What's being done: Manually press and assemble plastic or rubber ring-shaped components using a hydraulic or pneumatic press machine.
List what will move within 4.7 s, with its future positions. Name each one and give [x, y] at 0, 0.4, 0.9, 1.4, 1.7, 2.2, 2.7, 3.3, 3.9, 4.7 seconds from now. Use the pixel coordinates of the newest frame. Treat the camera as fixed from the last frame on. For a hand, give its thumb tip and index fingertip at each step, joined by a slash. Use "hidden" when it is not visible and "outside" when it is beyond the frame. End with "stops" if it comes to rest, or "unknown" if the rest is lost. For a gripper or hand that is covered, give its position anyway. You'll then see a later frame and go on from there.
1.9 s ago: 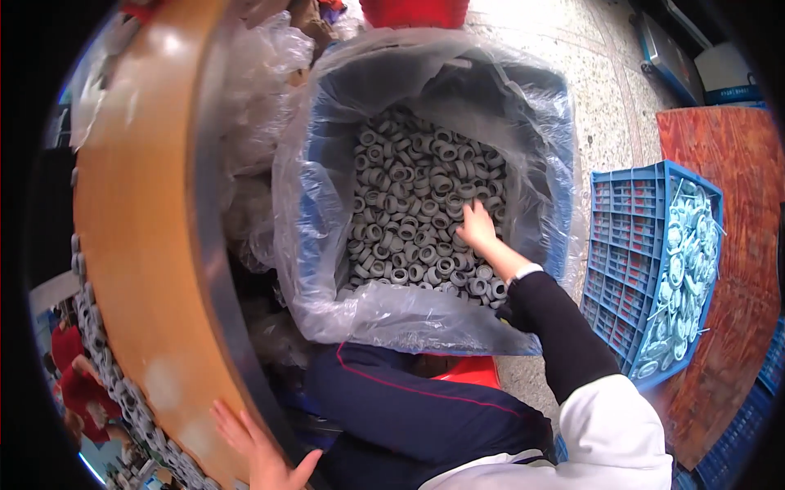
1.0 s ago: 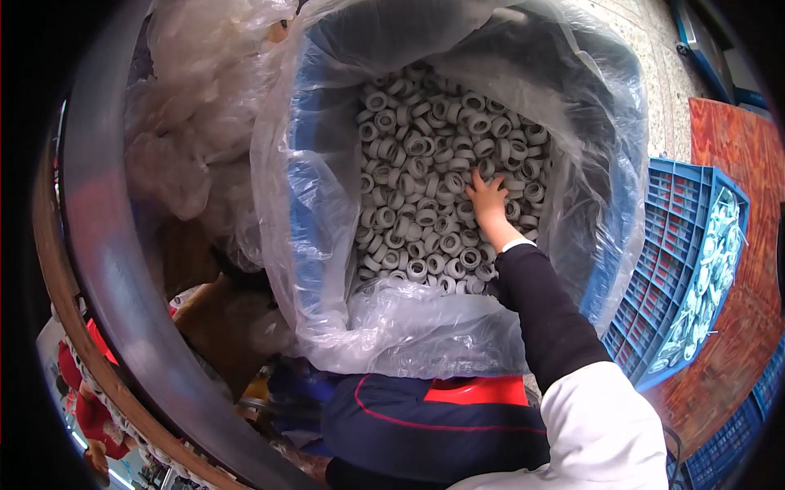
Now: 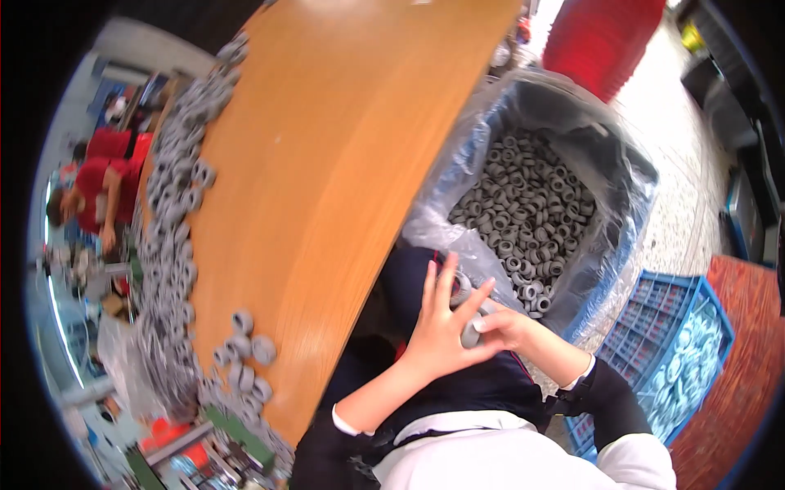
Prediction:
handful of gray rings: [466, 312] [390, 377] [357, 456] hidden hidden hidden hidden hidden hidden hidden
left hand: [494, 342]/[492, 283] [396, 380]/[384, 353] [353, 453]/[346, 446] [441, 469]/[446, 468] [369, 455]/[360, 450] [359, 343]/[341, 291] [351, 338]/[333, 269] [336, 362]/[299, 296] [339, 357]/[318, 283] [333, 372]/[309, 299]
right hand: [477, 320]/[450, 287] [384, 365]/[380, 368] [332, 453]/[349, 462] [361, 463]/[374, 451] [329, 388]/[341, 385] [545, 267]/[545, 269] [498, 221]/[513, 201] [488, 212]/[500, 205] [473, 247]/[484, 220] [487, 243]/[480, 227]

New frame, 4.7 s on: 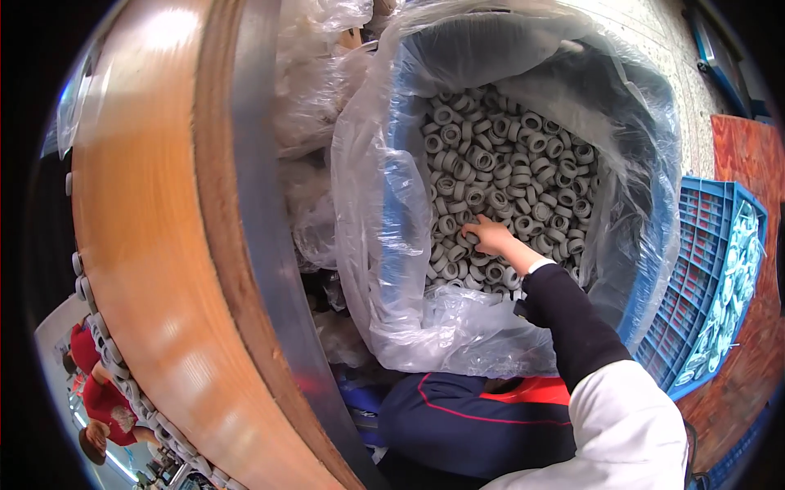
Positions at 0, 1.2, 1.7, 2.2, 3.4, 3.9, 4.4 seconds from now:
handful of gray rings: [472, 233] [525, 292] [530, 344] [490, 408] hidden hidden hidden
gray plastic ring: hidden hidden [534, 312] [568, 277] outside outside outside
left hand: outside [497, 475]/[476, 487] [545, 364]/[515, 343] [490, 417]/[481, 402] outside outside outside
right hand: [482, 249]/[464, 234] [532, 275]/[515, 257] [537, 335]/[529, 295] [575, 287]/[558, 268] outside outside outside

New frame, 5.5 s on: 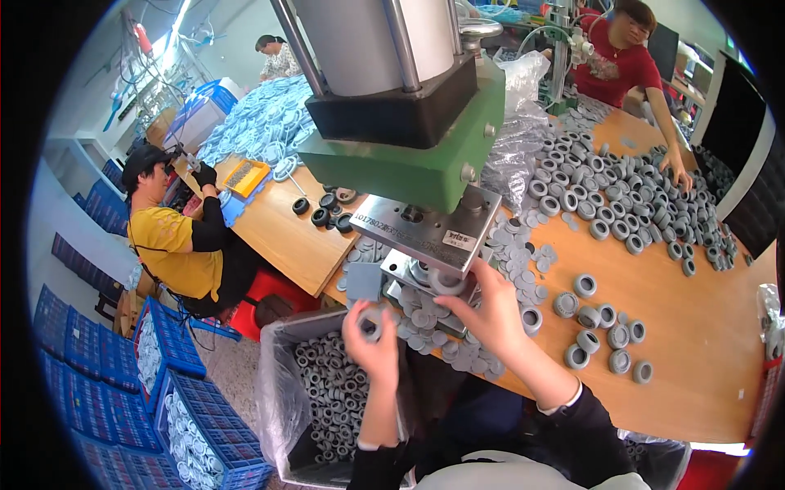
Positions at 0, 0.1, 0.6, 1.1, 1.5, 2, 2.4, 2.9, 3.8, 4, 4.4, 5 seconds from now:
gray plastic ring: [369, 323] [342, 354] hidden hidden hidden hidden hidden hidden hidden hidden hidden hidden
gray plastic ring: [446, 281] [421, 276] [400, 282] [405, 279] [412, 277] hidden hidden hidden hidden hidden hidden hidden
gray plastic ring: [530, 320] [530, 320] [530, 320] [571, 326] [510, 314] [425, 273] [413, 278] [443, 263] hidden hidden hidden hidden
gray plastic ring: [565, 304] [565, 304] [565, 304] [565, 304] [565, 304] [565, 304] [565, 304] [569, 294] [438, 262] [446, 263] [446, 263] [437, 248]
gray plastic ring: [577, 356] [577, 356] [577, 356] [577, 356] [577, 356] [577, 356] [577, 356] [577, 356] [577, 356] [579, 355] [582, 351] [501, 299]
left hand: [386, 314]/[358, 303] [354, 348]/[315, 341] [369, 281]/[371, 273] [403, 292]/[380, 265] [437, 270]/[415, 255] [350, 311]/[330, 294] [373, 279]/[370, 267] [459, 262]/[435, 242] [365, 294]/[350, 280] [386, 276]/[382, 264] [381, 283]/[368, 268] [455, 245]/[433, 235]
right hand: [445, 300]/[465, 262] [423, 292]/[438, 256] [534, 327]/[550, 301] [559, 340]/[575, 311] [498, 339]/[515, 292] [425, 285]/[434, 258] [560, 324]/[575, 298] [565, 311]/[581, 281] [434, 290]/[446, 269] [538, 326]/[552, 294] [577, 366]/[590, 340] [488, 324]/[512, 277]

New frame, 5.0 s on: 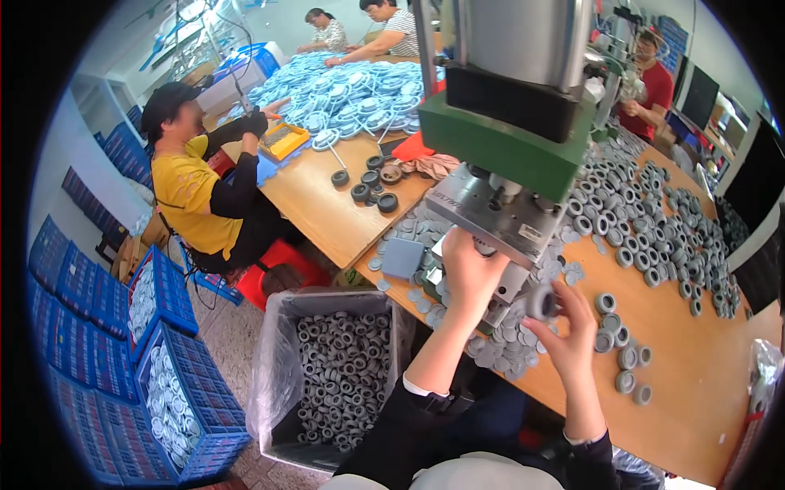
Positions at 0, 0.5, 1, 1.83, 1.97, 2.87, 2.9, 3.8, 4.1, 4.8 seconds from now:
gray plastic ring: [485, 245] [343, 344] hidden hidden hidden hidden hidden hidden hidden hidden
gray plastic ring: [541, 303] [475, 262] [465, 267] [465, 267] [465, 267] [483, 255] [477, 258] hidden hidden hidden
gray plastic ring: [602, 341] [602, 341] [600, 342] [596, 354] [595, 356] [556, 312] [541, 305] [485, 278] [470, 271] [470, 271]
left hand: [512, 244]/[493, 230] [356, 337]/[327, 335] [407, 261]/[407, 249] [416, 262]/[416, 243] [416, 261]/[416, 242] [505, 252]/[492, 233] [503, 252]/[489, 235] [412, 262]/[411, 253] [409, 257]/[410, 244] [472, 275]/[446, 230]
right hand: [527, 323]/[556, 284] [470, 273]/[487, 253] [587, 355]/[602, 330] [595, 363]/[605, 338] [596, 364]/[604, 340] [550, 330]/[566, 300] [538, 323]/[556, 291] [543, 311]/[560, 286] [601, 342]/[619, 326] [596, 316]/[616, 300]

